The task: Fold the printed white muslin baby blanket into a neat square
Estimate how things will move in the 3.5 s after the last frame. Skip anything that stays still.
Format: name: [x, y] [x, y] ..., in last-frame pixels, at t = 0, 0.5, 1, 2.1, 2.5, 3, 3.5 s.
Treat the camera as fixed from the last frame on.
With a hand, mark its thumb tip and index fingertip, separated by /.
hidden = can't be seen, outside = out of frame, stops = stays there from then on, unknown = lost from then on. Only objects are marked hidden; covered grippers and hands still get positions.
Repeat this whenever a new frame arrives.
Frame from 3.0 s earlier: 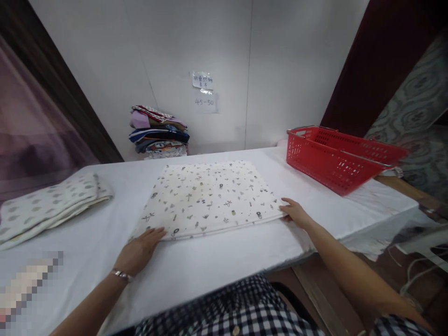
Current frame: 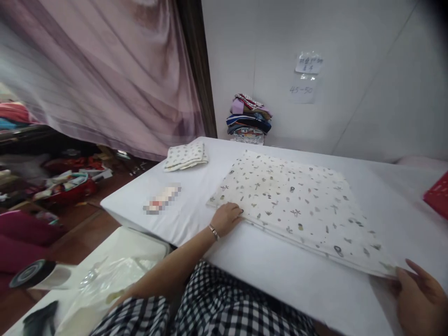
printed white muslin baby blanket: [294, 201] [292, 200] [290, 201] [279, 197] [274, 196] [273, 193] [267, 200]
left hand: [242, 218]/[242, 214] [214, 206]/[219, 203] [212, 205]/[218, 201] [198, 198]/[199, 198] [198, 200]/[200, 199] unknown

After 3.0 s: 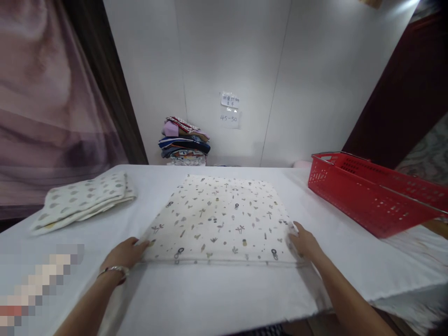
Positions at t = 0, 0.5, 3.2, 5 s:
printed white muslin baby blanket: [224, 215] [219, 225] [255, 211] [235, 221]
right hand: [293, 235]/[295, 223] [280, 261]/[282, 239] [304, 199]/[307, 198] [256, 189]/[261, 189]

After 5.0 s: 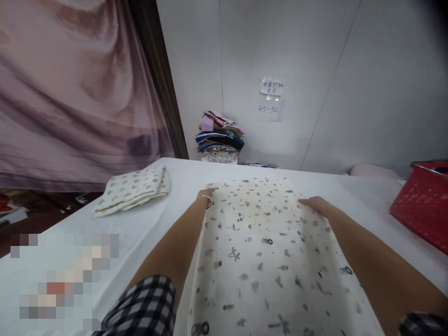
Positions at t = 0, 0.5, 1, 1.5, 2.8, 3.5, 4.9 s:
printed white muslin baby blanket: [266, 238] [262, 224] [259, 218] [266, 230] [257, 247] [254, 245] [255, 243]
left hand: [214, 188]/[210, 188] [213, 172]/[210, 173] [207, 191]/[201, 190] [209, 264]/[207, 251] [187, 319]/[193, 309] [207, 330]/[216, 320] [228, 332]/[229, 312]
right hand: [298, 201]/[304, 202] [295, 187]/[302, 186] [298, 198]/[302, 199] [350, 263]/[339, 266] outside/[283, 321] [292, 332]/[281, 321] [289, 330]/[281, 319]

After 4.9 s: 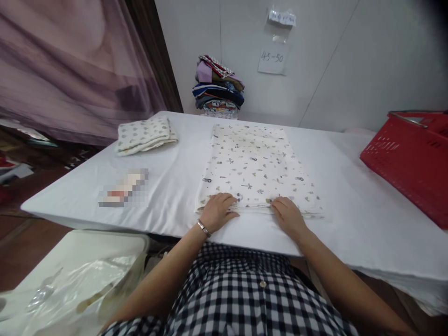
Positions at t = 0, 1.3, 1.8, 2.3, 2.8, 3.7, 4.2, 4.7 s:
left hand: [236, 210]/[236, 203] [233, 203]/[232, 203] [230, 203]/[230, 200] [209, 186]/[217, 183] [208, 202]/[217, 198] [212, 203]/[212, 204] [210, 199]/[212, 200] [202, 213]/[209, 210]
right hand: [274, 207]/[269, 206] [272, 210]/[267, 207] [273, 208]/[267, 205] [280, 194]/[274, 191] [276, 205]/[269, 203] [278, 205]/[268, 201] [284, 204]/[273, 203] [284, 219]/[271, 215]

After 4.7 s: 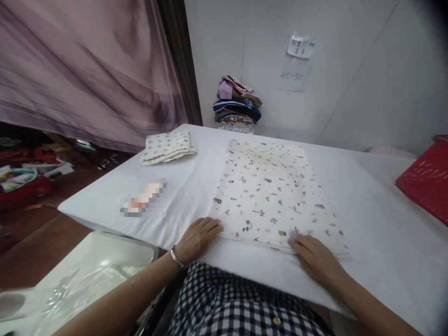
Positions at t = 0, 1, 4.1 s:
printed white muslin baby blanket: [270, 189] [263, 186] [256, 186]
left hand: [215, 233]/[223, 230] [201, 236]/[212, 232] unknown
right hand: [305, 252]/[289, 244] [280, 238]/[267, 224] [344, 237]/[339, 240]

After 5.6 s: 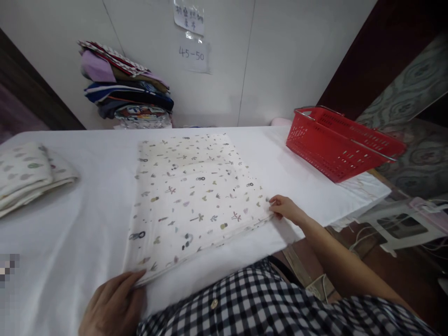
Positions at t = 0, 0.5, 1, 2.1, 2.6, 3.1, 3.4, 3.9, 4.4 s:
right hand: [269, 207]/[270, 203] [270, 208]/[272, 209] [272, 203]/[273, 205] [262, 216]/[257, 215] [269, 213]/[265, 207] [270, 213]/[271, 211] [271, 209]/[272, 206] [271, 210]/[276, 207] [270, 210]/[272, 205]

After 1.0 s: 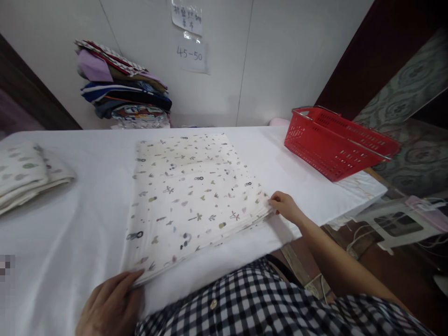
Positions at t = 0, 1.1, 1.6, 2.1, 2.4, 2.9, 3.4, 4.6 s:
right hand: [270, 202]/[271, 204] [260, 215]/[255, 214] [267, 212]/[263, 207] [268, 212]/[269, 211] [270, 208]/[271, 205] [269, 209]/[275, 206] [268, 210]/[270, 204] [271, 211]/[274, 213]

